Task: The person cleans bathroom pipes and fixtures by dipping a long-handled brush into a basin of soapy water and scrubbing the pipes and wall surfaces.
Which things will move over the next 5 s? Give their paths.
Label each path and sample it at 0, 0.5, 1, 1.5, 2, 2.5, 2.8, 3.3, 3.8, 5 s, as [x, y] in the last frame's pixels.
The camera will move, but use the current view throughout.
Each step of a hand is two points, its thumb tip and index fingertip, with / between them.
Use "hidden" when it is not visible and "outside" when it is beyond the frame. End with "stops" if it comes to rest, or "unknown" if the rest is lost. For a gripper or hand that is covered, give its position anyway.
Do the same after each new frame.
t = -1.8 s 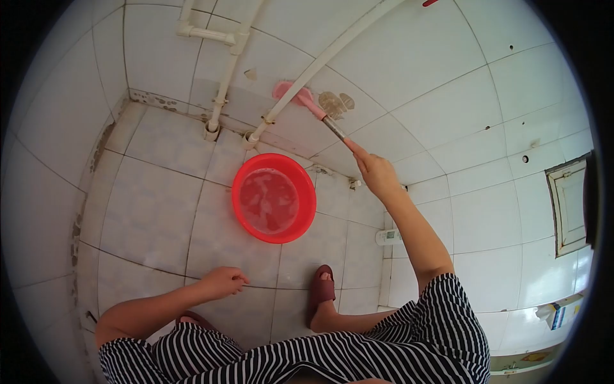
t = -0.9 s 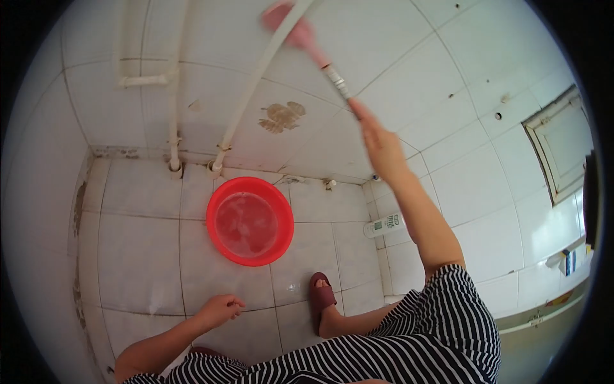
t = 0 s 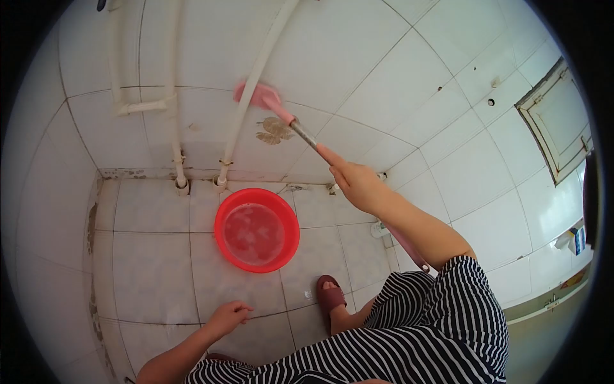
pink long-handled scrub brush: [306, 135] [337, 88] [350, 135] [366, 125] [389, 131] [337, 203] [312, 239] [324, 237] [389, 177] [340, 204]
red plastic basin: [256, 230] [256, 230] [256, 230] [256, 230] [256, 230] [256, 230] [257, 231] [269, 241] [272, 249] [277, 248]
left hand: [245, 311]/[250, 310] [243, 314]/[248, 314] [247, 313]/[252, 311] [252, 310]/[257, 308] [245, 317]/[249, 315] [222, 275]/[213, 272] [239, 252]/[233, 248] [251, 261]/[246, 256] [248, 267]/[244, 262] [294, 291]/[285, 285]
right hand: [334, 168]/[323, 141] [370, 126]/[358, 99] [375, 168]/[365, 144] [394, 153]/[383, 134] [396, 158]/[397, 141] [355, 214]/[347, 201] [331, 247]/[314, 240] [343, 247]/[330, 239] [387, 203]/[388, 189] [352, 217]/[348, 206]

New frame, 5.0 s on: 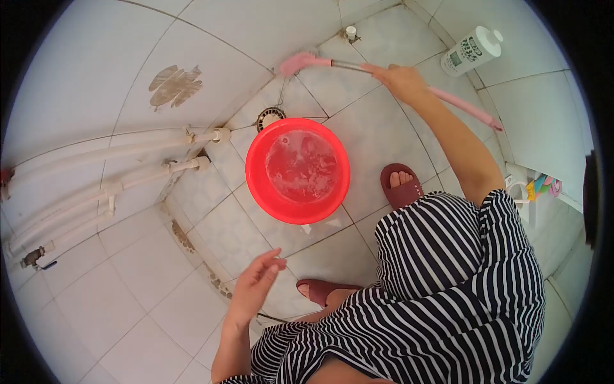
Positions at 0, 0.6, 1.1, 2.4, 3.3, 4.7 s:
pink long-handled scrub brush: [349, 66] [371, 34] [373, 25] [386, 11] outside [374, 14]
left hand: [277, 266]/[279, 251] [294, 266]/[290, 253] [305, 272]/[301, 257] unknown
right hand: [379, 75]/[364, 62] [392, 49]/[381, 31] [393, 49]/[385, 31] [396, 42]/[396, 20] outside [376, 39]/[378, 25]

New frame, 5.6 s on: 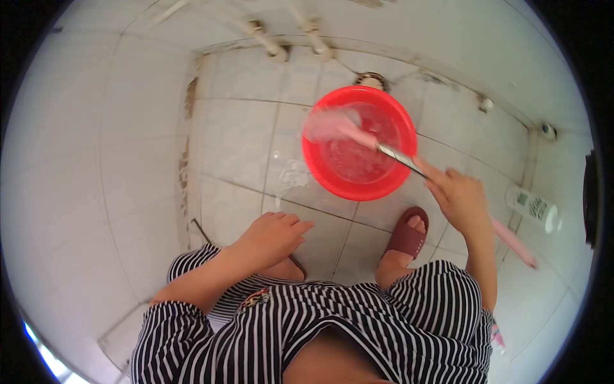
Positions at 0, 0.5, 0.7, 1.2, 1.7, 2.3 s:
pink long-handled scrub brush: [402, 159] [418, 155] [482, 79] [434, 71] [394, 82] [410, 84]
left hand: [298, 241]/[310, 222] [292, 246]/[304, 225] [292, 243]/[304, 223] [292, 246]/[305, 225] [289, 252]/[299, 232] [287, 262]/[292, 246]
right hand: [431, 182]/[421, 155] [449, 176]/[438, 155] [484, 124]/[483, 95] [452, 114]/[446, 88] [414, 112]/[406, 85] [433, 116]/[424, 94]

